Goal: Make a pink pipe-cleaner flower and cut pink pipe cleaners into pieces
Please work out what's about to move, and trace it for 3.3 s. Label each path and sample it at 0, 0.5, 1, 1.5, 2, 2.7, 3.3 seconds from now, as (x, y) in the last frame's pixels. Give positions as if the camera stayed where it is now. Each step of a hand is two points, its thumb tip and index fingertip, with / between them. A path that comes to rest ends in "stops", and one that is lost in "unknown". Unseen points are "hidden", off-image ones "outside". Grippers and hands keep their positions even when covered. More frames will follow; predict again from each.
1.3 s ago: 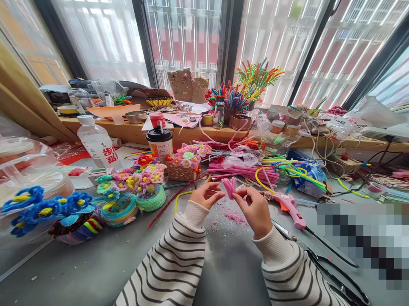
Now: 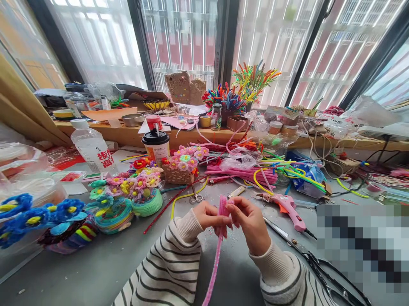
pink pipe-cleaner flower with stem: (223, 211) (224, 209) (217, 201) (216, 200) (223, 202) (226, 204) (243, 196)
left hand: (231, 220)/(232, 231) (230, 215)/(228, 216) (224, 200)/(220, 205) (222, 203)/(219, 209) (226, 204)/(222, 202) (224, 204)/(222, 209) (223, 201)/(224, 206)
right hand: (229, 206)/(228, 205) (227, 206)/(230, 213) (233, 201)/(236, 207) (238, 199)/(235, 201) (219, 214)/(222, 223) (222, 213)/(219, 221) (238, 201)/(234, 204)

